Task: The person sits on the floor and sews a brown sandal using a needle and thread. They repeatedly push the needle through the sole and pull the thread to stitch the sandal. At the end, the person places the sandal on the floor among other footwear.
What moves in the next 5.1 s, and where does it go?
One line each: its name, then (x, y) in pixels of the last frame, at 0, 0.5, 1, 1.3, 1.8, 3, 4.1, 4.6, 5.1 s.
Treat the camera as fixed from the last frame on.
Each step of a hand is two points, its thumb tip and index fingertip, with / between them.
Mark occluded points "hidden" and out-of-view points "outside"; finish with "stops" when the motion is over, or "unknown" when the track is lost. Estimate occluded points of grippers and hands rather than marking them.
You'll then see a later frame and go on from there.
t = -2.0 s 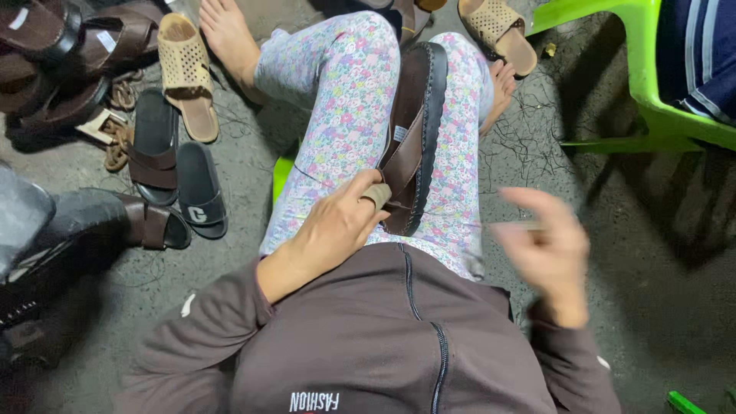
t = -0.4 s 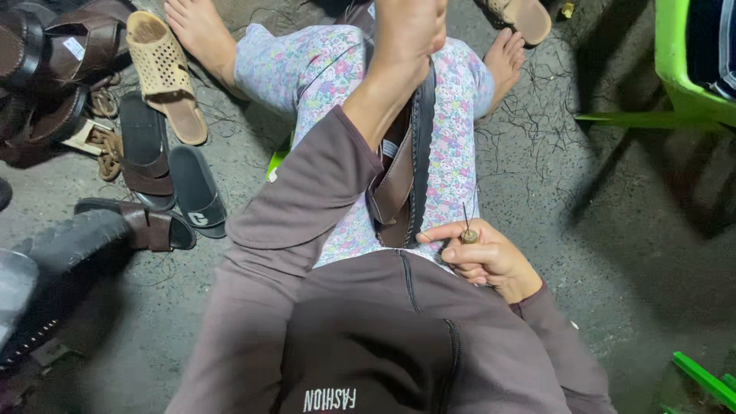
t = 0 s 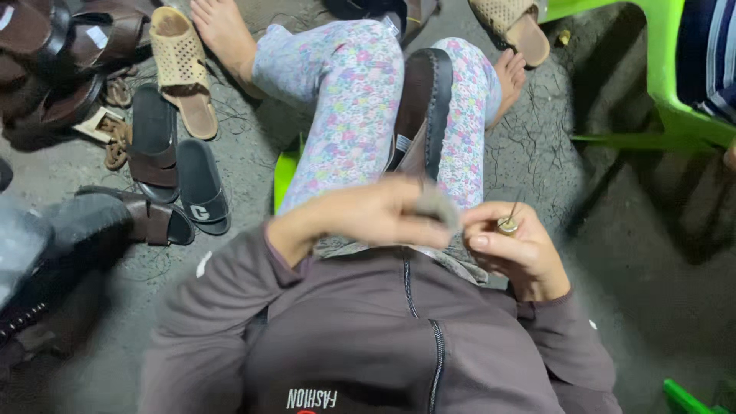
brown sandal with black sole: (422, 132) (422, 132) (424, 140) (424, 141) (424, 140) (419, 147) stops
wooden-handled stitching awl: (507, 224) (479, 248) (448, 232) (449, 231) (446, 225) (443, 228) (444, 225) (445, 229) (500, 258)
black sewing thread: (460, 224) (332, 192) (305, 192) (307, 188) (302, 186) (319, 207) (315, 203) (319, 204) (453, 234)
left hand: (446, 237)/(462, 231) (140, 136)/(110, 139) (405, 204)/(400, 205) (419, 192)/(403, 197) (425, 190)/(404, 190) (377, 251)/(379, 252) (403, 220)/(391, 231) (416, 225)/(408, 217) (398, 231)/(419, 221)
right hand: (471, 241)/(453, 220) (476, 247)/(470, 216) (455, 240)/(433, 219) (462, 241)/(437, 223) (453, 230)/(431, 220) (442, 229)/(428, 221) (444, 227)/(427, 220) (449, 238)/(431, 223) (482, 268)/(471, 233)

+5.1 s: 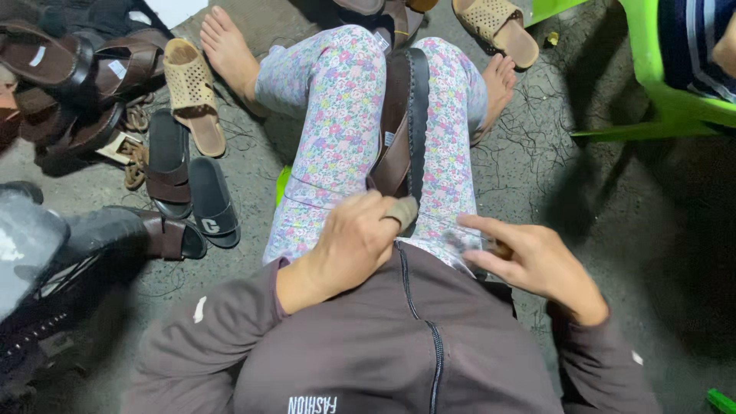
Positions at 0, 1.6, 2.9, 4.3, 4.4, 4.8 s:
wooden-handled stitching awl: (489, 243) hidden (455, 217) (436, 215) stops
black sewing thread: (439, 221) (324, 190) (340, 110) (373, 200) (298, 179) (305, 180)
left hand: (385, 219)/(403, 208) (387, 211)/(380, 220) (462, 108)/(470, 103) (367, 164)/(375, 177) (405, 183)/(392, 192) (405, 172)/(396, 186)
right hand: (472, 254)/(459, 221) outside (422, 217)/(425, 213) (442, 226)/(425, 209) (442, 224)/(425, 208) (451, 234)/(427, 208)

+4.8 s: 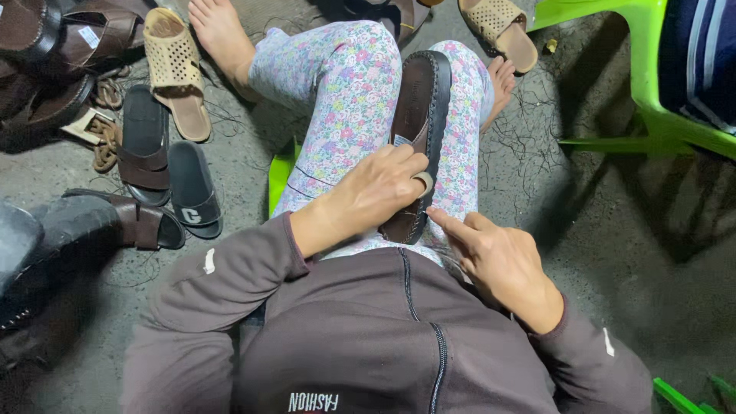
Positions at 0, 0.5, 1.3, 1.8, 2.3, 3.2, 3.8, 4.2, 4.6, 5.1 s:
brown sandal with black sole: (420, 143) (421, 137) (422, 157) (417, 148) (414, 153) (417, 152) (417, 158) (428, 160) (442, 161) (483, 170)
wooden-handled stitching awl: (445, 224) (439, 216) (440, 232) (436, 225) (461, 238) (444, 261) (575, 249) (666, 241) (429, 213) (445, 213)
black sewing thread: (311, 182) (305, 177) (314, 204) (313, 197) (426, 223) (322, 201) (448, 213) (468, 227) (466, 167) (482, 164)
left hand: (416, 180)/(405, 193) (424, 184)/(402, 183) (422, 246)/(416, 250) (395, 218)/(386, 224) (412, 214)/(400, 217) (424, 235)/(403, 235) (402, 217)/(404, 227) (401, 232)/(384, 231) (397, 224)/(397, 223) (404, 149)/(396, 172)
right hand: (457, 245)/(434, 217) (442, 227)/(427, 218) (441, 239)/(430, 237) (436, 231)/(418, 222) (478, 251)/(448, 228) (421, 267)/(418, 255) (563, 209)/(540, 206) (617, 294)/(613, 256) (428, 220)/(440, 218) (419, 222)/(419, 217)

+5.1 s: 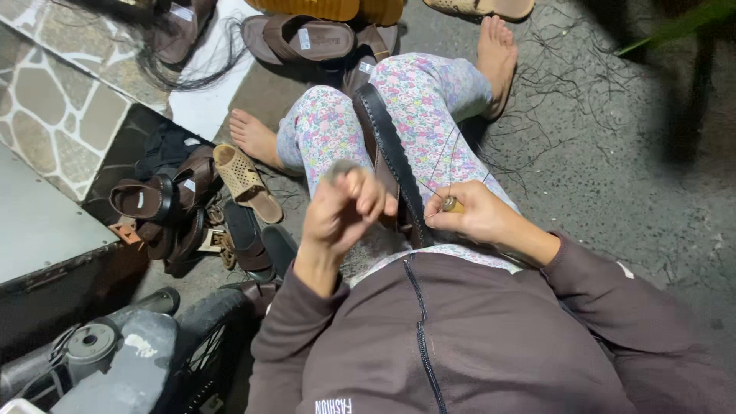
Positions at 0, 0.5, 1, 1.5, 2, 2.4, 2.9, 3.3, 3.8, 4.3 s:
wooden-handled stitching awl: (451, 204) (451, 204) (499, 205) (442, 219) (444, 215) (447, 213) (441, 216) (445, 217) stops
black sewing thread: (445, 149) (442, 153) (354, 221) (385, 225) (406, 220) (412, 219) (322, 231) stops
left hand: (346, 178)/(353, 196) (388, 90)/(399, 107) (220, 203)/(257, 209) (355, 229)/(356, 212) (395, 208)/(381, 211) (400, 207)/(389, 210) (403, 219)/(402, 213) (394, 228)/(399, 222) (402, 213)/(399, 200) (413, 201)/(394, 202)
right hand: (429, 222)/(428, 217) (427, 222)/(433, 223) (490, 204)/(466, 189) (455, 226)/(424, 210) (462, 224)/(432, 209) (473, 213)/(433, 205) (457, 220)/(429, 218) (466, 227)/(430, 211) (467, 225)/(429, 206) (463, 222)/(434, 212)

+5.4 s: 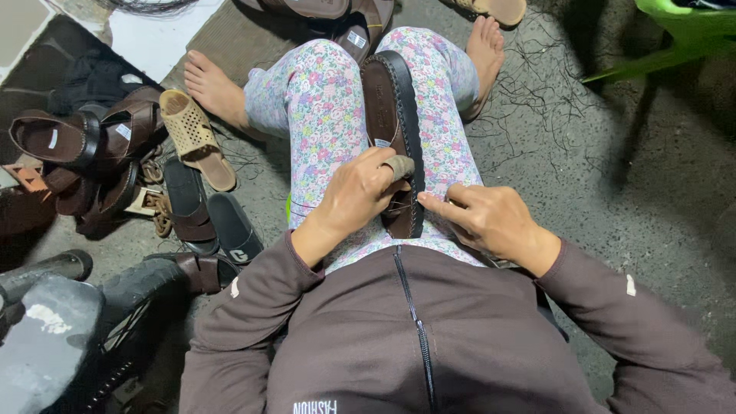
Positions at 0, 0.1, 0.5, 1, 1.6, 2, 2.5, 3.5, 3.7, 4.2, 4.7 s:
brown sandal with black sole: (393, 140) (393, 140) (396, 148) (397, 163) (389, 153) stops
wooden-handled stitching awl: (439, 205) (440, 205) (439, 210) (436, 219) (433, 212) (434, 212) (433, 212) (434, 212) (453, 223) (480, 224) (449, 243)
black sewing thread: (306, 207) (305, 208) (306, 208) (312, 227) (310, 216) (311, 218) (311, 218) (311, 219) (313, 218) (333, 210) (320, 210)
left hand: (397, 186)/(382, 187) (396, 184)/(384, 189) (400, 217)/(397, 206) (415, 243)/(424, 241) (398, 215)/(384, 219) (388, 217)/(386, 195) (394, 222)/(393, 196) (396, 221)/(396, 200) (401, 214)/(398, 190) (395, 234)/(394, 234) (422, 211)/(409, 228)
right hand: (453, 211)/(423, 200) (449, 210)/(420, 200) (446, 218)/(422, 208) (445, 223)/(424, 216) (442, 217)/(415, 208) (440, 217)/(415, 211) (439, 218)/(414, 210) (441, 229)/(417, 211) (468, 229)/(434, 209) (454, 236)/(448, 213) (432, 246)/(421, 242)

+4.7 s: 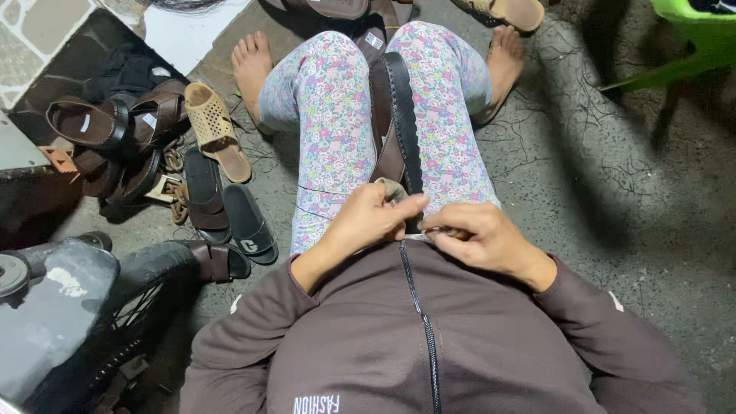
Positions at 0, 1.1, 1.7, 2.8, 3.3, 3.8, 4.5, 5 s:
wooden-handled stitching awl: (449, 232) hidden (437, 183) (483, 187) (481, 202) (443, 199) (442, 191) (442, 192)
black sewing thread: (324, 194) (328, 190) (443, 144) (452, 147) (334, 188) (312, 187) stops
left hand: (423, 200)/(410, 217) (392, 213)/(387, 213) (366, 224)/(367, 219) (402, 149)/(415, 163) (149, 146)/(153, 163) (396, 187)/(390, 184) (407, 171)/(385, 170) (403, 200)/(387, 196)

